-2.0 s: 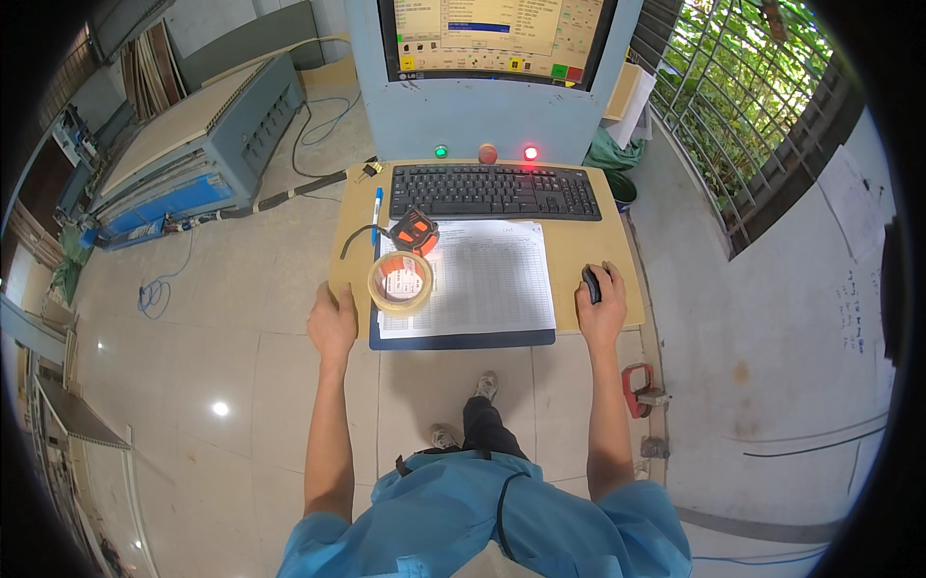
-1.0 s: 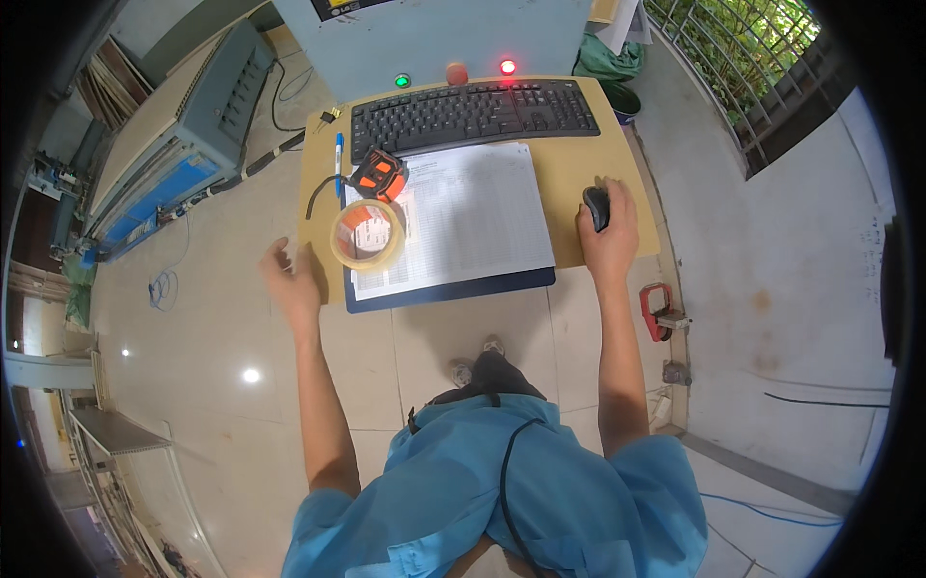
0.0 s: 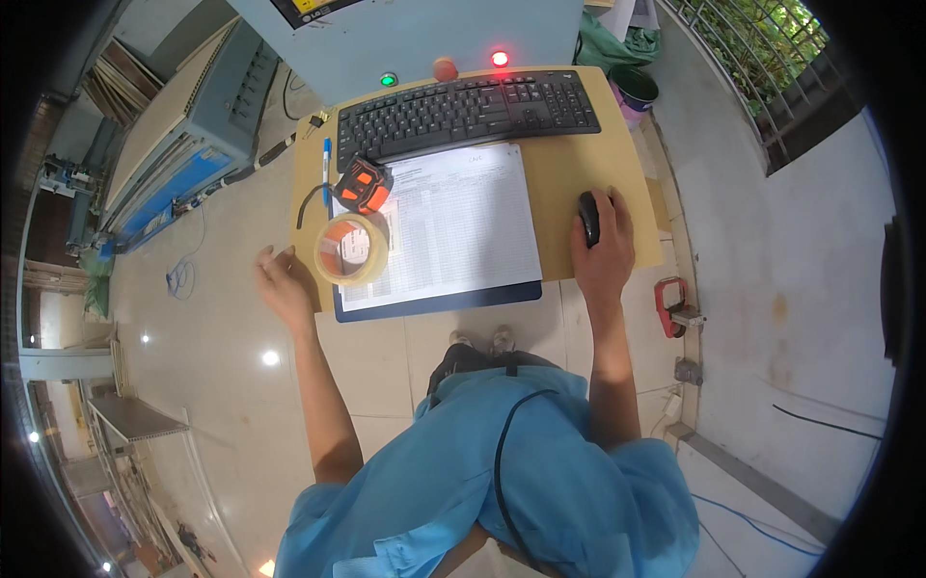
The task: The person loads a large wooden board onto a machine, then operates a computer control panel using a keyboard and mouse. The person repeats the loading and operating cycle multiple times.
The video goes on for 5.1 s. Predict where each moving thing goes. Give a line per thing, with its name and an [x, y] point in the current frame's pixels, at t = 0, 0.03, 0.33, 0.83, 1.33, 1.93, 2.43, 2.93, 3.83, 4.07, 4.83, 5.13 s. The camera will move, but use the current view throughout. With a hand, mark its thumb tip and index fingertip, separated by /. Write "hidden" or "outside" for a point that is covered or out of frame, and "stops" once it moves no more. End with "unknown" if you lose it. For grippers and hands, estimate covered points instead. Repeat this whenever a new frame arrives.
left hand: [281, 252]/[276, 248] [278, 252]/[276, 247] [290, 247]/[290, 246] stops
right hand: [581, 220]/[597, 190] [581, 220]/[597, 190] [574, 223]/[586, 192] [573, 223]/[581, 195] [575, 217]/[581, 189] [574, 217]/[581, 190] [579, 206]/[591, 175] [523, 98]/[510, 87] [514, 92]/[502, 81] [567, 88]/[554, 72] [582, 88]/[571, 79] [581, 101]/[571, 94]

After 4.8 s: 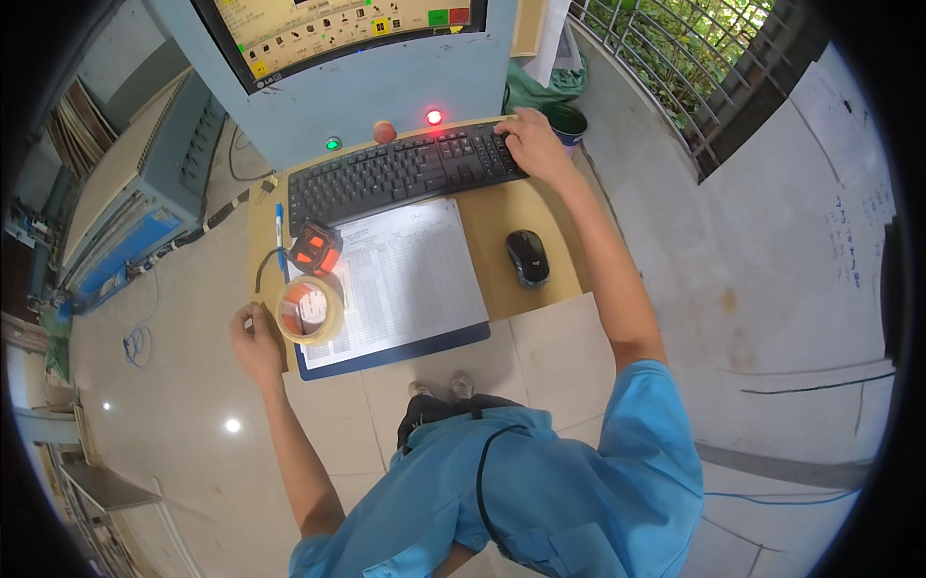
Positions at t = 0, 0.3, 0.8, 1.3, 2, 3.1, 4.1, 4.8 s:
right hand: [511, 136]/[500, 128] [511, 148]/[501, 142] [504, 145]/[491, 134] [508, 154]/[498, 144] [483, 163]/[470, 153] [501, 182]/[488, 170] [464, 150]/[452, 140] [448, 149]/[438, 143]

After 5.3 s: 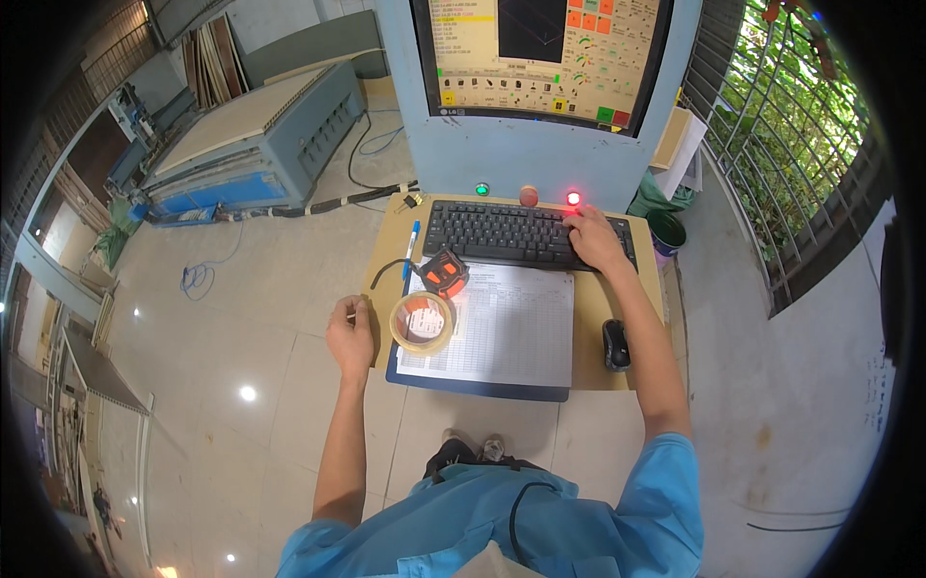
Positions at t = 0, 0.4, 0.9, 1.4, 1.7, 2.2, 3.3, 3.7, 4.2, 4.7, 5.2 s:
right hand: [574, 231]/[568, 223] [574, 230]/[568, 222] [670, 279]/[671, 260] [668, 341]/[672, 331] [665, 340]/[668, 330] [664, 340]/[666, 331] [667, 317]/[675, 303] [619, 256]/[612, 244] [635, 234]/[628, 227] [631, 242]/[624, 234] [632, 254]/[624, 243]

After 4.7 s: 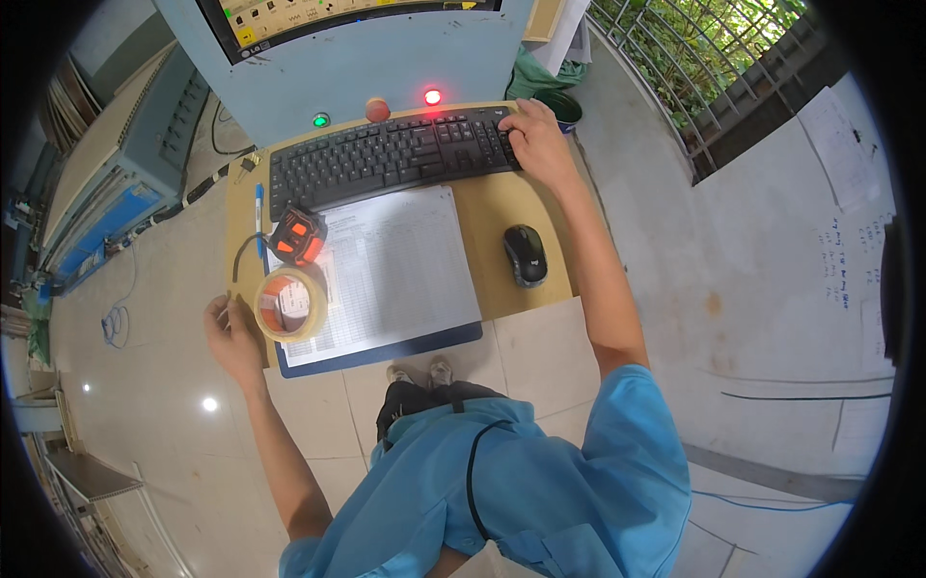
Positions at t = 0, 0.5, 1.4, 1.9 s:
left hand: [231, 303]/[225, 298] [230, 302]/[225, 297] [250, 298]/[233, 287] [250, 296]/[232, 286]
right hand: [517, 131]/[506, 124] [521, 145]/[508, 134] [509, 246]/[525, 210] [510, 250]/[517, 223]

